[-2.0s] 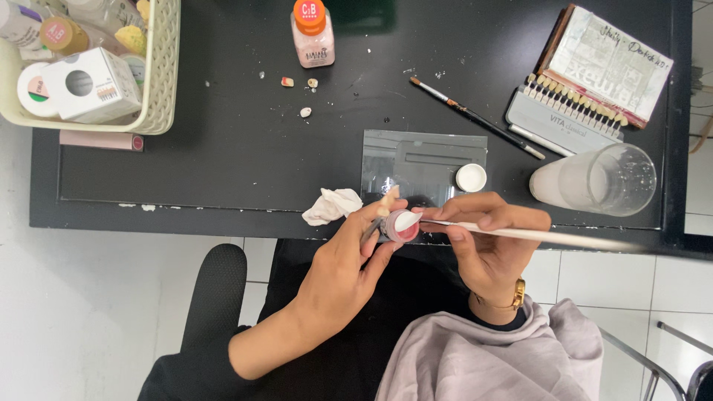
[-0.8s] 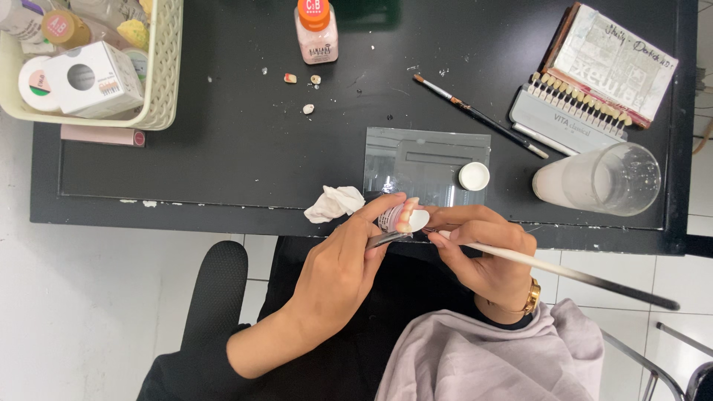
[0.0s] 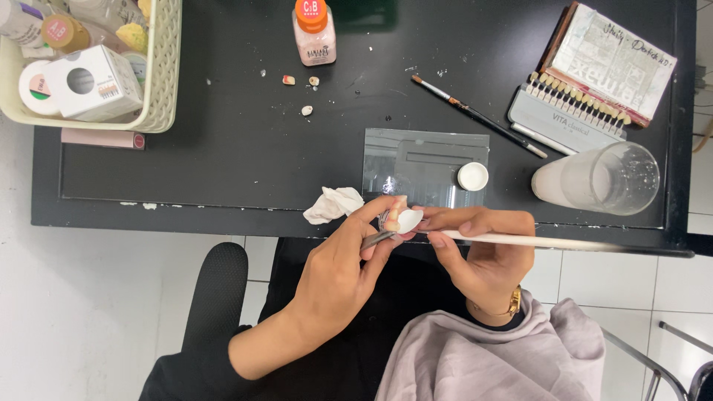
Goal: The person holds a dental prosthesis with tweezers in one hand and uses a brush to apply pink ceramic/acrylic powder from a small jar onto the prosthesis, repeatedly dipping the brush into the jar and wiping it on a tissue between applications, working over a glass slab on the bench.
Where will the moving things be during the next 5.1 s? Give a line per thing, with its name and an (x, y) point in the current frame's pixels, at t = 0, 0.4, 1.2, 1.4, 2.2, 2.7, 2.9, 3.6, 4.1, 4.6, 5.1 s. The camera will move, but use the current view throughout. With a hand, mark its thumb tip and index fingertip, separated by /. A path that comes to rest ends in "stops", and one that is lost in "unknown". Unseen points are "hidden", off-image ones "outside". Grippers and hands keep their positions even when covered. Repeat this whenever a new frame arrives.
white-handled brush: (546, 242) (548, 232) (553, 223) (553, 226) (557, 225) (554, 230) (550, 238) (501, 255) (472, 268) (448, 275) (446, 277)
small jar of pink paste: (402, 222) (403, 227) (405, 228) (405, 228) (405, 226) (404, 225) (401, 226) (397, 229) (396, 230) (388, 241) (384, 243)
metal locking tweezers: (377, 238) (370, 231) (374, 233) (374, 233) (374, 233) (354, 219) (345, 212) (327, 214) (326, 215) (284, 201) (288, 201)
dental bridge prosthesis: (394, 214) (386, 199) (391, 205) (392, 205) (393, 205) (365, 182) (349, 172) (321, 178) (320, 178) (266, 156) (272, 158)
left hand: (393, 241)/(388, 198) (396, 248)/(386, 204) (399, 246)/(391, 198) (400, 245)/(392, 199) (398, 241)/(392, 198) (400, 243)/(364, 232) (399, 248)/(366, 223) (394, 242)/(342, 240) (394, 238)/(344, 236) (347, 234)/(312, 230) (346, 231)/(314, 231)
right hand: (435, 231)/(473, 222) (441, 224)/(477, 217) (448, 216)/(468, 214) (451, 213)/(472, 209) (460, 209)/(482, 202) (465, 218)/(488, 209) (483, 217)/(488, 211) (489, 241)/(471, 222) (395, 252)/(454, 228) (389, 252)/(442, 253) (386, 260)/(435, 255)

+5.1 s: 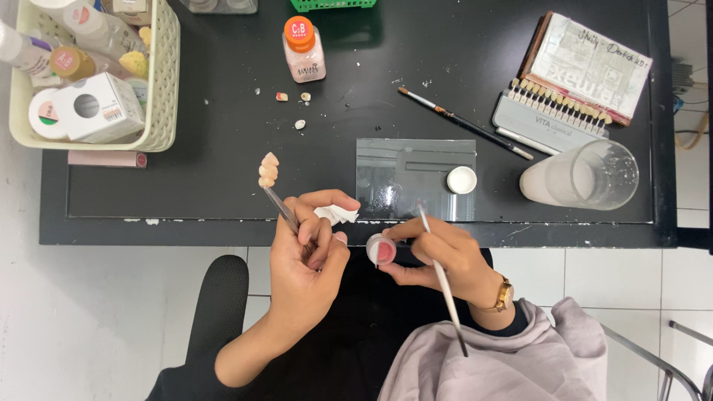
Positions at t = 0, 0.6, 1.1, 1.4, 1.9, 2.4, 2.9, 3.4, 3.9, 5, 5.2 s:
white-handled brush: (443, 281) (449, 278) (481, 274) (481, 269) (501, 244) (523, 234) (543, 234) (563, 232) (568, 230) (486, 273) (476, 277)
small jar of pink paste: (381, 250) (383, 249) (401, 238) (399, 238) (395, 240) (398, 244) (408, 257) (412, 261) (413, 263) (402, 251) (405, 253)
metal locking tweezers: (285, 212) (291, 209) (335, 213) (334, 219) (325, 228) (331, 231) (353, 248) (366, 253) (372, 254) (333, 243) (337, 249)
dental bridge prosthesis: (269, 170) (280, 167) (337, 170) (334, 179) (322, 191) (329, 194) (366, 221) (384, 228) (392, 231) (335, 208) (340, 216)
left hand: (343, 239)/(311, 240) (348, 239)/(315, 237) (388, 252)/(342, 246) (388, 254)/(342, 249) (385, 257)/(337, 256) (387, 260)/(339, 260) (395, 276)/(376, 196) (402, 279)/(406, 232) (404, 281)/(410, 238) (386, 268)/(334, 268) (387, 275)/(336, 273)
right hand: (384, 266)/(432, 259) (384, 267)/(436, 258) (404, 262)/(464, 244) (463, 274)/(468, 236) (480, 235)/(488, 225) (498, 245)/(504, 229) (491, 234)/(514, 226) (485, 235)/(511, 225) (488, 235)/(516, 225) (409, 265)/(448, 253) (401, 265)/(447, 257)

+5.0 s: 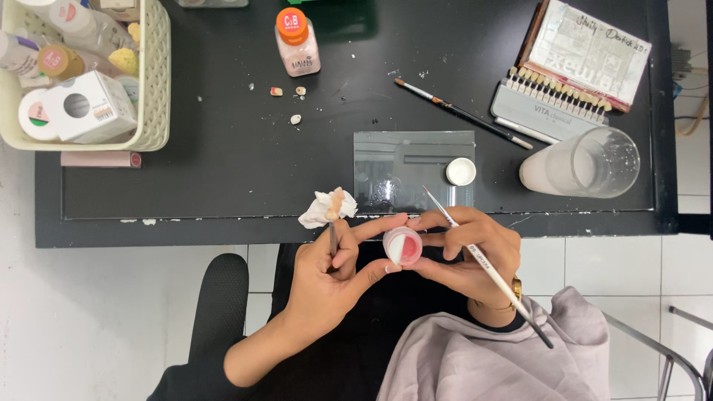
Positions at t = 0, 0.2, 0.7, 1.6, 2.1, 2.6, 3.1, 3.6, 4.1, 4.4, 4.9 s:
white-handled brush: (487, 265) (476, 269) (463, 272) (453, 246) (472, 277) (503, 338) (458, 379) (443, 383) (449, 383) stops
small jar of pink paste: (402, 245) (405, 247) (416, 238) (417, 188) stops
metal locking tweezers: (333, 238) (337, 244) (319, 271) (309, 270) (313, 265) (339, 268) (342, 283) stops
dental bridge prosthesis: (334, 204) (339, 211) (309, 237) (304, 235) (311, 236) (344, 243) (349, 261) stops
left hand: (387, 262)/(335, 263) (388, 269)/(337, 268) (337, 278)/(342, 288) (311, 276)/(321, 297) (316, 276)/(327, 292) (339, 280)/(343, 297) (346, 295)/(366, 294) (348, 297)/(359, 296) (346, 298)/(367, 271) (345, 297)/(365, 280) (345, 299)/(362, 290)
right hand: (409, 259)/(449, 245) (402, 259)/(447, 250) (406, 246)/(444, 254) (439, 206)/(443, 203) (443, 258)/(472, 257) (437, 296)/(467, 292) (382, 314)/(416, 320) (376, 315)/(397, 326) (377, 315)/(397, 327) (375, 315)/(395, 324) (377, 316)/(402, 325)

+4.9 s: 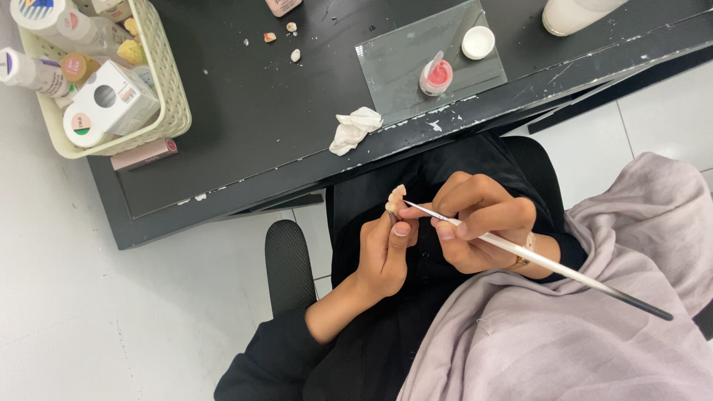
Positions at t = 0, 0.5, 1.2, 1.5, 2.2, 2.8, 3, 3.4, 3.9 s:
left hand: (401, 225)/(417, 219) (399, 223)/(414, 223) (402, 225)/(415, 228) (404, 225)/(416, 225) (403, 226)/(420, 220) (403, 226)/(414, 203) (402, 228)/(417, 206) (404, 228)/(417, 200) (407, 230)/(414, 189)

